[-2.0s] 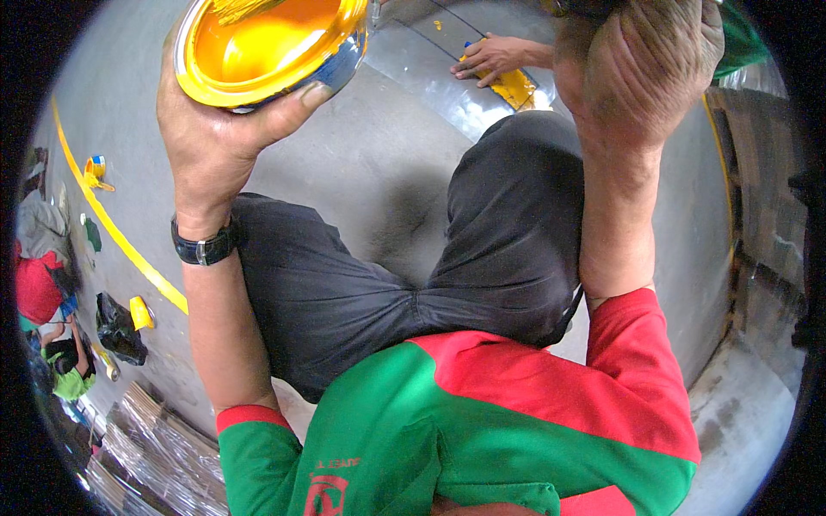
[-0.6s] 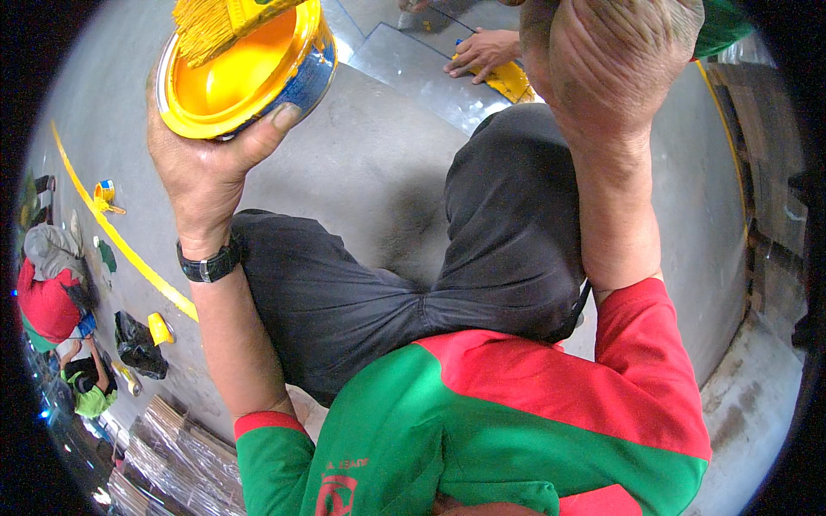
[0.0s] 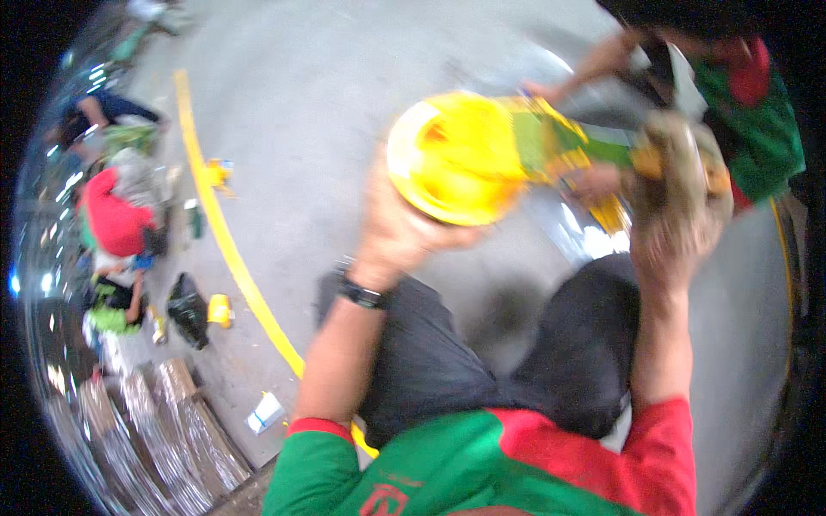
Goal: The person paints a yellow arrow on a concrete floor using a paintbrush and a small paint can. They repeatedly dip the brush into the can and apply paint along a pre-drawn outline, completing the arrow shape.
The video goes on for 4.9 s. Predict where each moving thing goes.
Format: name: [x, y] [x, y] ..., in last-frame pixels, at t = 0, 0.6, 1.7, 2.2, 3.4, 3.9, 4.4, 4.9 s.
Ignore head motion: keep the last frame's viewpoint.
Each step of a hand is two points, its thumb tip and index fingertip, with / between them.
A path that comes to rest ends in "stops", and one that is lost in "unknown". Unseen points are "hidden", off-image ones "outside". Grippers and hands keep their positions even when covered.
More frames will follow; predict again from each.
blue can of yellow paint: [457, 160] [468, 163] [476, 151] [482, 153] [450, 149] [450, 149] [467, 153] [454, 157]
paintbrush with green and orange handle: [581, 146] [564, 151] [601, 114] [599, 116] [579, 140] stops
left hand: [488, 232]/[439, 122] [494, 229]/[439, 117] [508, 202]/[433, 100] [515, 203]/[434, 97] [477, 195]/[426, 109] [476, 195]/[424, 110] [491, 194]/[429, 99] [492, 195]/[420, 98]
right hand: [664, 133]/[649, 126] [662, 139]/[639, 134] [662, 141]/[679, 113] [673, 133]/[671, 118] [676, 122]/[655, 108] [670, 125]/[652, 114] [675, 131]/[658, 113] [667, 123]/[648, 110]

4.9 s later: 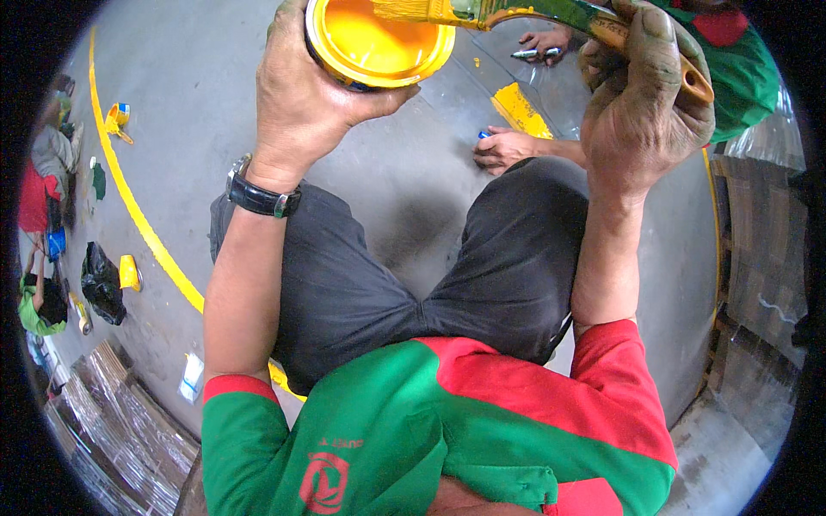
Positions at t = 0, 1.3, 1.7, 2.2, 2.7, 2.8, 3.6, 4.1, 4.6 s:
blue can of yellow paint: [379, 34] [362, 31] [341, 10] [249, 17] [243, 13] [264, 1] [345, 40] [363, 62] [373, 64]
paintbrush with green and orange handle: [542, 13] [637, 51] [696, 92] [597, 99] [530, 49] [526, 47] [512, 44] [478, 43] [476, 47]
left hand: [420, 81]/outside [408, 71]/outside [387, 56]/outside [266, 36]/[231, 1] [235, 39]/[197, 13] [258, 20]/outside [368, 61]/[308, 31] [392, 86]/[322, 49] [403, 92]/[338, 50]
right hand: [660, 18]/[635, 7] [694, 29]/[660, 3] [779, 110]/[753, 78] [630, 101]/[623, 103] [540, 44]/[538, 49] [535, 43]/[532, 48] [518, 36]/[519, 46] [480, 37]/[484, 44] [480, 42]/[484, 50]

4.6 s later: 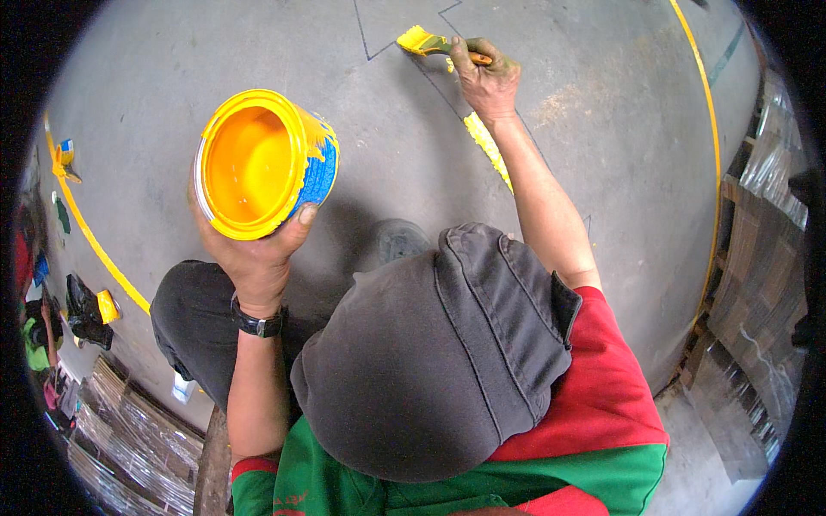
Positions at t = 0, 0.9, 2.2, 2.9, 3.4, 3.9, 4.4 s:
blue can of yellow paint: [265, 164] [285, 156] [287, 156] [269, 158] [279, 154] [281, 151] [389, 65]
paintbrush with green and orange handle: [447, 48] [463, 66] [493, 107] [496, 118] [504, 123] [547, 107] [583, 94]
left hand: [313, 204]/[215, 150] [332, 198]/[237, 138] [333, 200]/[232, 138] [313, 203]/[217, 140] [327, 199]/[229, 136] [333, 196]/[234, 129] [430, 124]/[341, 18]
right hand: [451, 42]/[459, 51] [469, 59]/[475, 66] [499, 98]/[503, 104] [501, 110]/[507, 120] [509, 115]/[512, 122] [573, 90]/[569, 103] [635, 80]/[614, 83]

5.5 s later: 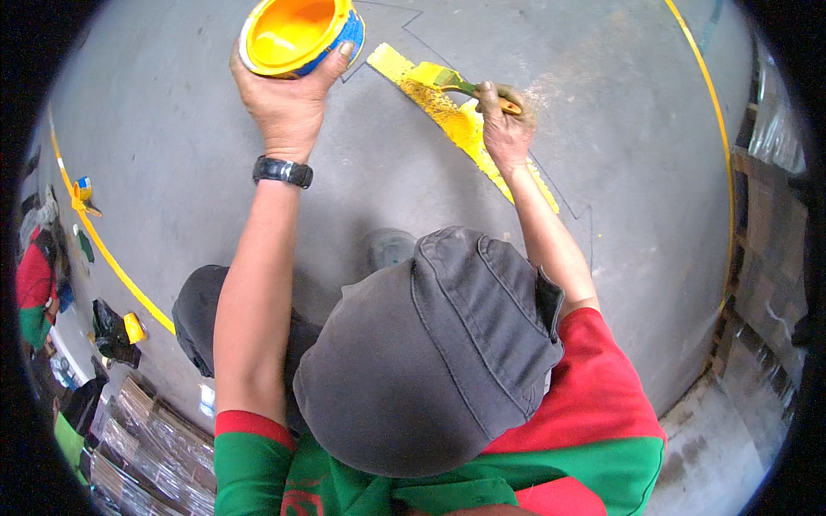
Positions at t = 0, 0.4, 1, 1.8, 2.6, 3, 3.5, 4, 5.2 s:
blue can of yellow paint: [301, 34] [297, 24] [306, 30] [319, 29] [332, 29] [336, 28] [341, 29] [344, 32] [432, 85]
paintbrush with green and orange handle: [465, 88] [435, 58] [430, 57] [445, 69] [467, 91] [479, 100] [487, 110] [497, 118] [484, 104]
left hand: [352, 49]/[271, 23] [344, 31]/[281, 4] [347, 42]/[287, 12] [360, 48]/[300, 11] [377, 55]/[307, 11] [382, 55]/[315, 9] [386, 55]/[315, 10] [390, 62]/[322, 10] [450, 126]/[401, 46]
right hand: [481, 84]/[480, 88] [443, 58]/[447, 62] [435, 55]/[440, 59] [450, 68]/[453, 74] [473, 89]/[475, 91] [486, 99]/[487, 103] [497, 110]/[498, 112] [507, 116]/[507, 121] [485, 88]/[497, 93]

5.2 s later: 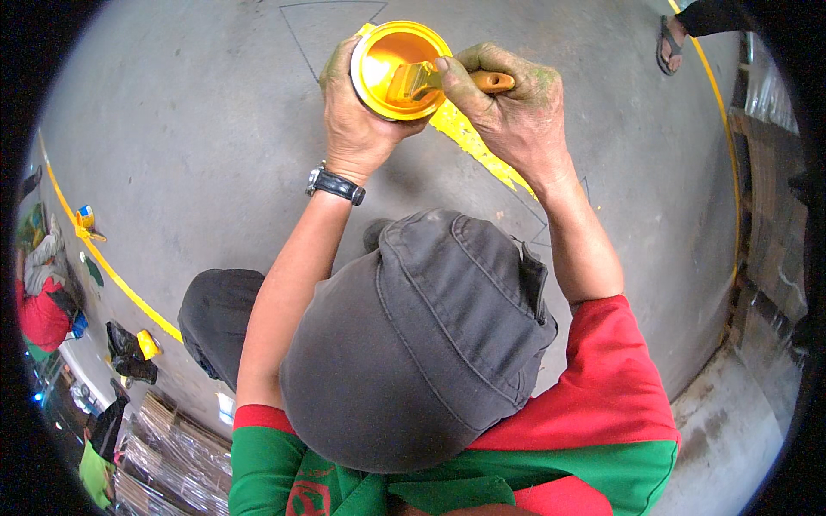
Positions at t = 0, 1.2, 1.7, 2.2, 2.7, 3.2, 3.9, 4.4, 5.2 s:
blue can of yellow paint: [400, 71] [282, 26] [267, 35] [270, 35] [288, 35] [305, 46] [351, 41] [312, 28] [202, 127]
paintbrush with green and orange handle: [445, 80] [419, 57] [404, 47] [402, 47] [436, 68] [466, 60] [452, 35] [461, 90] [404, 50]
left hand: [425, 110]/[363, 38] [323, 31]/[259, 14] [317, 47]/[242, 23] [318, 45]/[245, 21] [329, 43]/[269, 12] [355, 73]/[287, 29] [388, 67]/[321, 26] [357, 35]/[293, 12] [243, 158]/[166, 123]
right hand: [442, 64]/[458, 68] [426, 59]/[430, 62] [406, 46]/[412, 50] [404, 44]/[410, 47] [442, 67]/[446, 73] [480, 54]/[483, 62] [473, 23]/[470, 30] [460, 83]/[464, 85] [403, 44]/[403, 44]

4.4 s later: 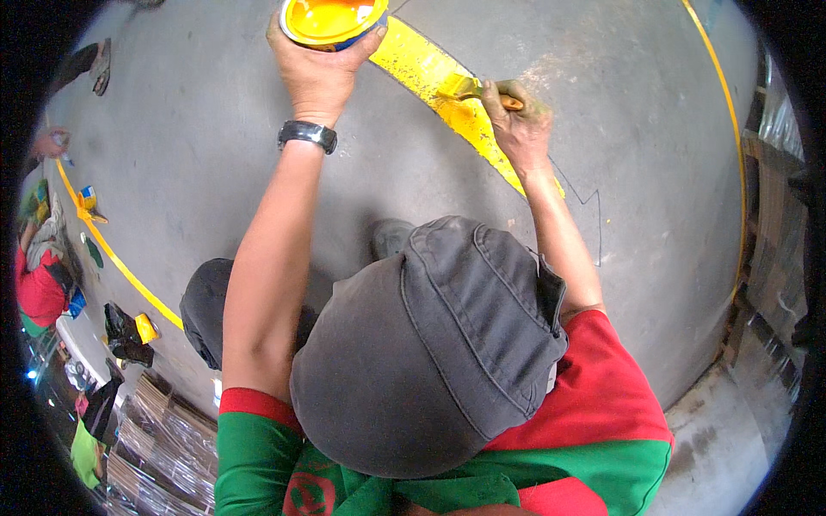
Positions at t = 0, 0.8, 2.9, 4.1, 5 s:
blue can of yellow paint: [333, 18] [210, 120] [314, 91] [417, 103] [450, 101]
paintbrush with green and orange handle: [483, 93] [426, 47] [510, 112] [558, 179] [532, 143]
left hand: [380, 28]/outside [254, 156]/[171, 114] [348, 133]/[273, 72] [442, 143]/[412, 74] [458, 137]/[437, 71]
right hand: [482, 86]/[486, 88] [426, 41]/[425, 40] [519, 114]/[522, 114] [562, 173]/[563, 173] [548, 146]/[540, 144]

